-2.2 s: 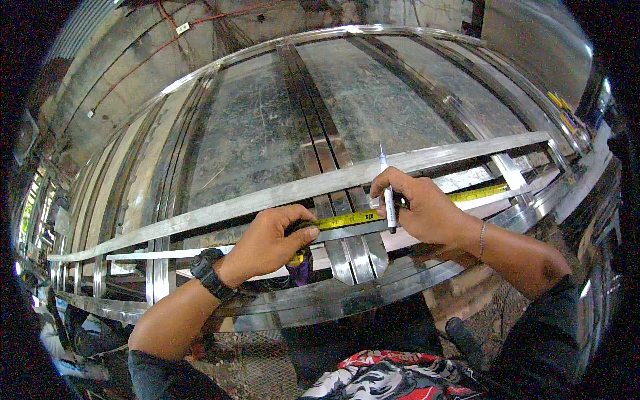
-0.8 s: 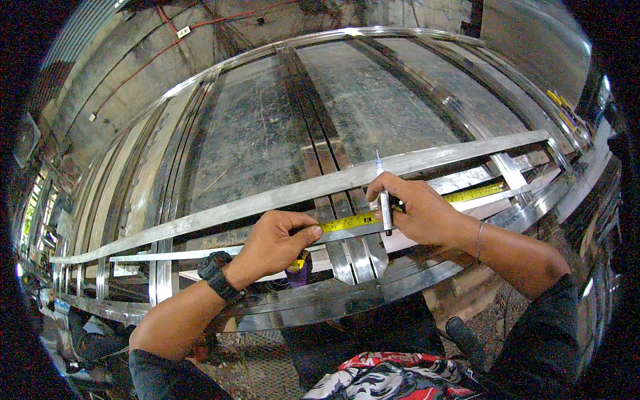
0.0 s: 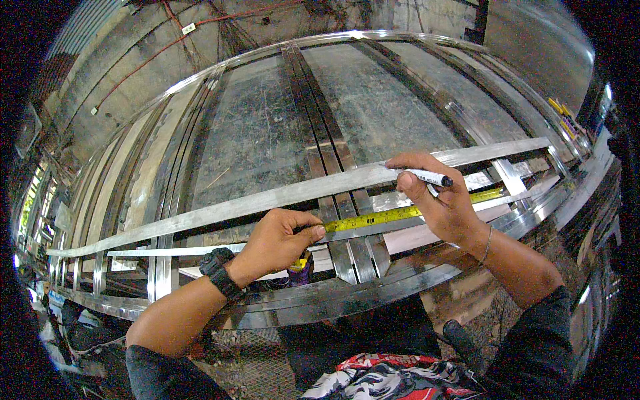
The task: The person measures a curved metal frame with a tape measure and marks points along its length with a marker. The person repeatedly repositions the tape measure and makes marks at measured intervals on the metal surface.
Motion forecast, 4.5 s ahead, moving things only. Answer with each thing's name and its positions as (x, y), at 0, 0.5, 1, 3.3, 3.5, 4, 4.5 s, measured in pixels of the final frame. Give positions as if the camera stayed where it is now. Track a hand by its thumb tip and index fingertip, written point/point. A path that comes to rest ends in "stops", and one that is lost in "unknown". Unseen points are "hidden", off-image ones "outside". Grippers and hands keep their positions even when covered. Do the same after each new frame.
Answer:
yellow and purple tape measure: (352, 223) (344, 226) (344, 225) (358, 217) (356, 216) (383, 210) (329, 175)
white marker with black end: (420, 176) (397, 214) (392, 226) (426, 196) (428, 195) (445, 185) (411, 145)
narrow flat metal strip: (345, 234) (345, 234) (345, 234) (348, 231) (348, 227) (373, 221) (367, 242)
left hand: (321, 233)/(320, 236) (324, 232)/(323, 234) (325, 231)/(320, 238) (321, 230)/(320, 226) (324, 233)/(320, 218) (330, 232)/(324, 226) (264, 223)/(253, 217)
right hand: (397, 180)/(390, 170) (379, 227)/(370, 214) (375, 241)/(367, 227) (411, 215)/(411, 193) (414, 210)/(415, 189) (430, 195)/(431, 178) (408, 152)/(396, 136)

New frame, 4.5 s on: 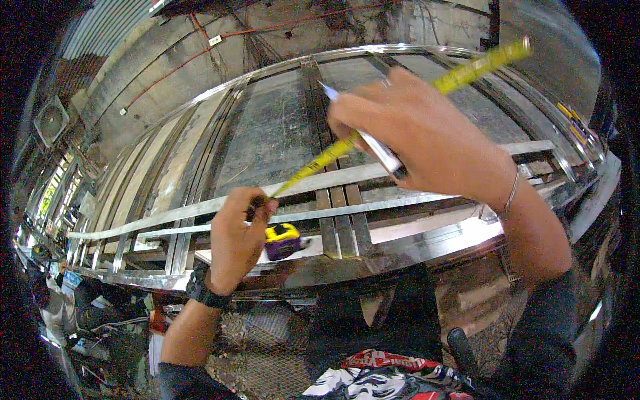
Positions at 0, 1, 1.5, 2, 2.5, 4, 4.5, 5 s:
yellow and purple tape measure: (315, 165) (293, 127) (324, 164) (343, 196) (348, 204) (351, 214) (350, 209) (333, 214)
white marker with black end: (368, 138) (439, 175) (444, 204) (463, 171) (430, 187) (423, 198) (426, 197) (434, 186)
narrow flat metal strip: (335, 211) (326, 214) (338, 220) (341, 219) (342, 219) (342, 227) (342, 222) (337, 233)
left hand: (269, 206)/(261, 201) (257, 169)/(261, 184) (279, 192)/(268, 207) (290, 210)/(272, 217) (295, 216)/(281, 220) (302, 229)/(291, 227) (296, 221)/(283, 216) (270, 252)/(278, 218)
right hand: (369, 145)/(353, 131) (434, 195)/(430, 179) (446, 235)/(430, 208) (449, 190)/(449, 173) (419, 198)/(416, 185) (430, 207)/(414, 193) (431, 204)/(414, 191) (424, 198)/(424, 184)

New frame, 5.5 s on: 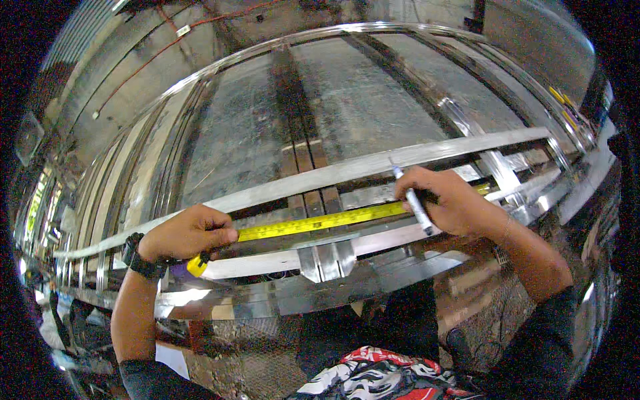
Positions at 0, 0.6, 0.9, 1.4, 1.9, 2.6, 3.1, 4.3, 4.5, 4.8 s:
yellow and purple tape measure: (310, 225) (317, 235) stops
white marker with black end: (412, 199) (413, 206) (415, 209) (411, 210) (411, 211) (411, 212) (414, 211) stops
left hand: (236, 240)/(228, 248) (246, 252)/(240, 249) (245, 257)/(239, 254) (245, 257)/(244, 250) (244, 260)/(245, 253) stops
right hand: (416, 205)/(400, 192) (421, 213)/(400, 200) (423, 216)/(402, 202) (424, 217)/(401, 202) (419, 217)/(403, 206) (420, 223)/(400, 206) (417, 224)/(403, 206) (425, 218)/(404, 208) stops

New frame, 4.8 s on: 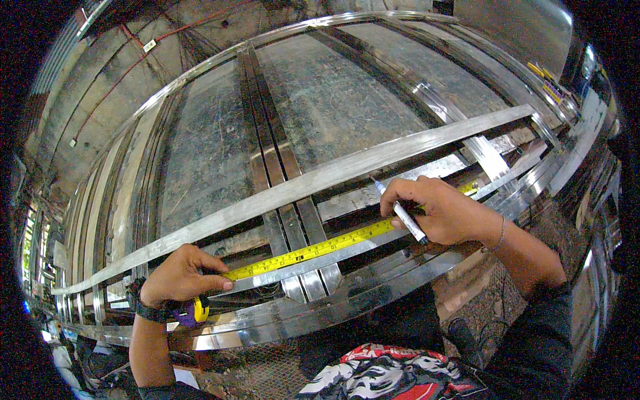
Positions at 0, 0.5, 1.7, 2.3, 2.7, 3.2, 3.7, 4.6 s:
white marker with black end: (402, 213) (402, 210) (437, 243) (372, 260) (361, 263) (360, 269) stops
right hand: (409, 214)/(386, 209) (410, 218)/(388, 207) (410, 257)/(404, 238) (347, 277)/(336, 259) (335, 280)/(323, 263) stops

